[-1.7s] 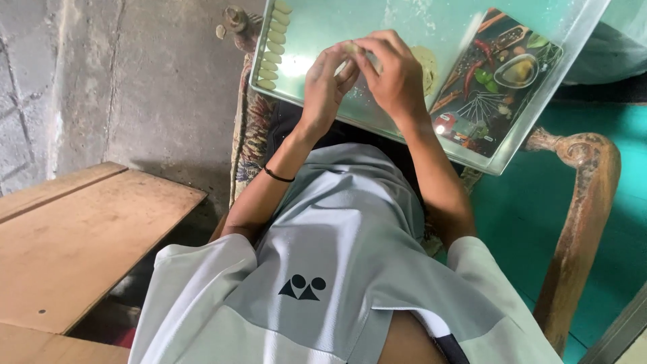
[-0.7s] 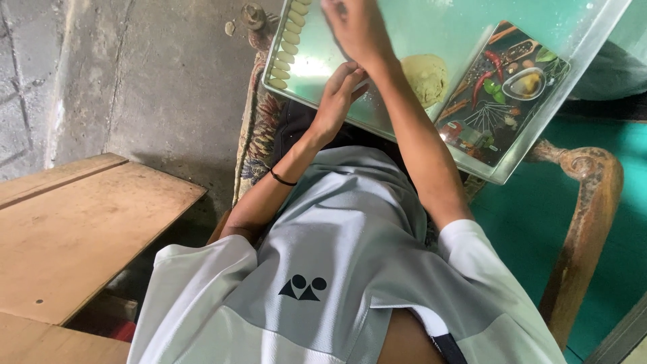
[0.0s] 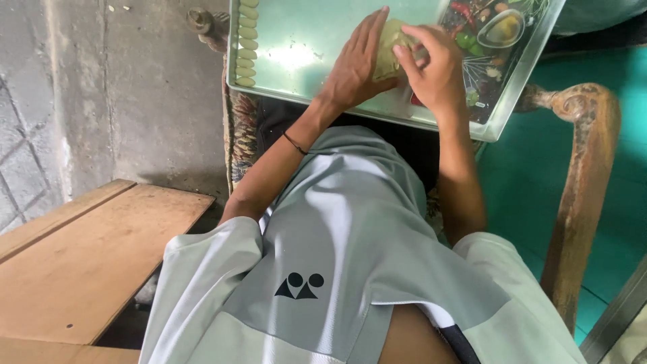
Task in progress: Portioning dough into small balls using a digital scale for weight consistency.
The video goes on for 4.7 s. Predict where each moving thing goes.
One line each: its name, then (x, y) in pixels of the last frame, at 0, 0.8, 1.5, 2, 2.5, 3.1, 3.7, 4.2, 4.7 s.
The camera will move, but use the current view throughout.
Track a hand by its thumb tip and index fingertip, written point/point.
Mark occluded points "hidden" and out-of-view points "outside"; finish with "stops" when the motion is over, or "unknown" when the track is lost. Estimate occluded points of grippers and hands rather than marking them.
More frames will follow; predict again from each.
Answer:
small rounded dough piece: hidden (395, 41) (433, 51) (454, 54) (470, 54) (470, 54) (469, 54) (462, 59) (410, 64)
left hand: (404, 79)/(386, 12) (405, 77)/(384, 15) (403, 78)/(381, 14) (403, 75)/(380, 14) (402, 75)/(382, 18) (403, 75)/(383, 18) (402, 75)/(384, 16) (402, 76)/(384, 15) (402, 77)/(409, 57)
right hand: (398, 46)/(402, 28) (393, 39)/(397, 34) (435, 49)/(434, 41) (451, 55)/(452, 48) (401, 75)/(404, 71) (404, 77)/(405, 73) (467, 55)/(469, 52) (455, 64)/(470, 48) (406, 67)/(410, 61)

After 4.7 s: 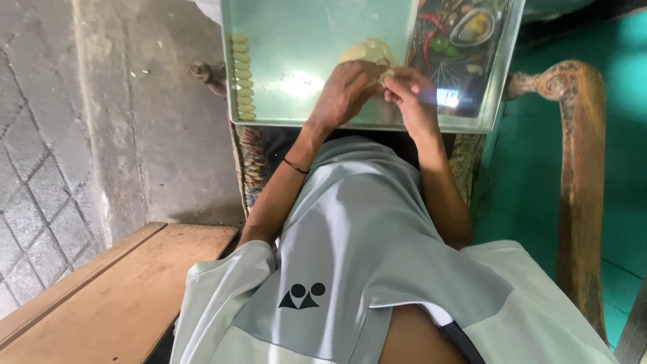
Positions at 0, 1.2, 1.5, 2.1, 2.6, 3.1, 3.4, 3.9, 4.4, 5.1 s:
small rounded dough piece: (386, 77) (384, 91) (379, 90) (380, 86) (383, 88) (381, 87) (383, 88) (379, 87) (380, 89) (386, 81)
right hand: (386, 80)/(389, 74) (389, 80)/(386, 89) (380, 83)/(377, 91) (383, 78)/(373, 89) (382, 79)/(370, 85) (382, 83)/(372, 88) (381, 85)/(378, 92) (379, 81)/(370, 90) (375, 83)/(371, 85) (383, 83)/(383, 66)

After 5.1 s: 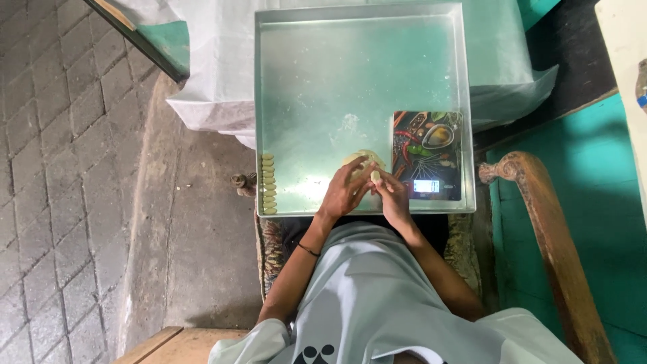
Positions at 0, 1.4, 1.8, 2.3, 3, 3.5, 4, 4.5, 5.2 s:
small rounded dough piece: (375, 176) (376, 182) (373, 180) (376, 180) (379, 182) (376, 181) (374, 185) (372, 185) (367, 196)
left hand: (374, 183)/(376, 165) (374, 187)/(374, 179) (367, 181)/(372, 174) (370, 186)/(374, 173) (372, 189)/(379, 178) (369, 184)/(375, 175) (372, 189)/(375, 179) (374, 191)/(375, 179) (366, 192)/(364, 191)
right hand: (376, 179)/(374, 167) (380, 177)/(373, 189) (378, 180)/(367, 190) (375, 181)/(376, 184) (379, 183)/(371, 193) (379, 185)/(374, 199) (379, 184)/(369, 196) (380, 184)/(374, 202) (370, 194)/(362, 202)

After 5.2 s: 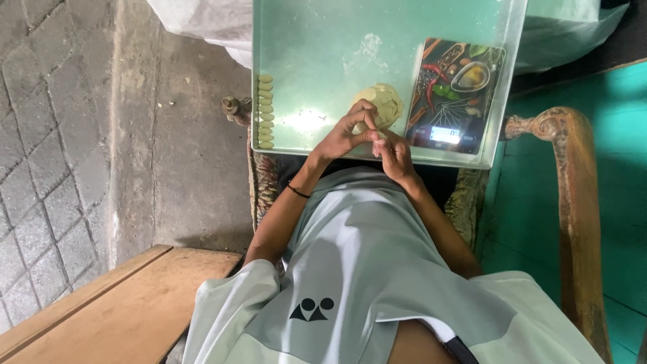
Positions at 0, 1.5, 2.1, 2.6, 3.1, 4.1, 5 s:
left hand: (380, 135)/(376, 132) (381, 137)/(386, 123) (376, 142)/(383, 130) (374, 144)/(382, 131) (371, 139)/(381, 127) (375, 138)/(378, 129) (368, 136)/(373, 138)
right hand: (382, 137)/(371, 144) (393, 132)/(377, 146) (391, 138)/(380, 143) (388, 129)/(385, 150) (392, 128)/(387, 148) (386, 128)/(389, 141) (376, 136)/(378, 140)

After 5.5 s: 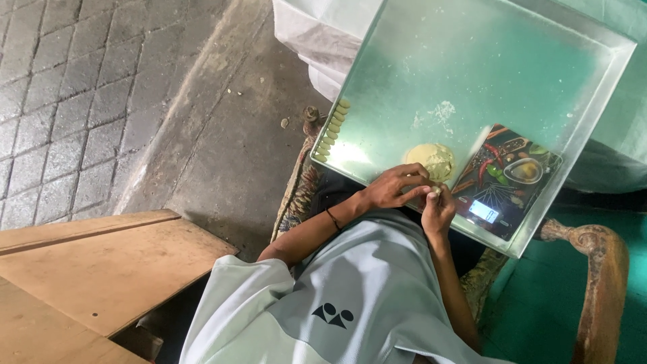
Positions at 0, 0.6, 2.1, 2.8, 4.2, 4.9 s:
left hand: (428, 188)/(428, 191) (431, 193)/(434, 186) (428, 186)/(441, 176) (426, 187)/(442, 179) (426, 189)/(430, 190) (426, 184)/(434, 182)
right hand: (433, 191)/(426, 195) (439, 188)/(425, 188) (438, 183)/(423, 202) (436, 191)/(422, 190) stops

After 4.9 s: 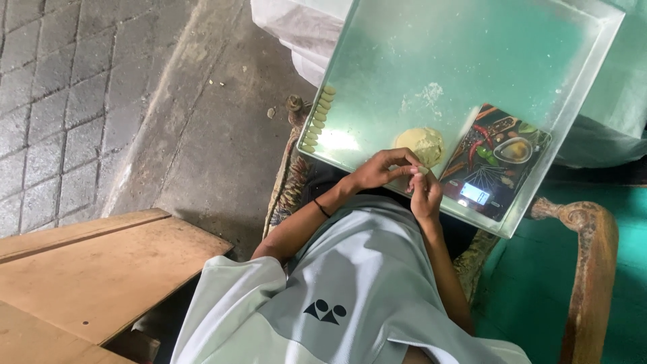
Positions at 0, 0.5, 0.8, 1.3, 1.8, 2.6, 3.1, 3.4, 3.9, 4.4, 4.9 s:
left hand: (416, 170)/(424, 168) (417, 175)/(423, 173) (419, 175)/(425, 172) (417, 174)/(420, 174) (419, 174)/(425, 173) (414, 176)/(417, 180) (416, 172)/(427, 171) (419, 173)/(432, 168) (417, 169)/(428, 160) (419, 172)/(426, 170) (419, 173)/(429, 165)
right hand: (422, 172)/(410, 172) (422, 174)/(409, 182) (428, 173)/(412, 182) (424, 174)/(410, 177) (430, 169)/(413, 183) (421, 181)/(408, 195) (434, 171)/(413, 187) (428, 170)/(411, 178) (432, 169)/(413, 181) (421, 171)/(410, 170) (430, 171)/(415, 187)

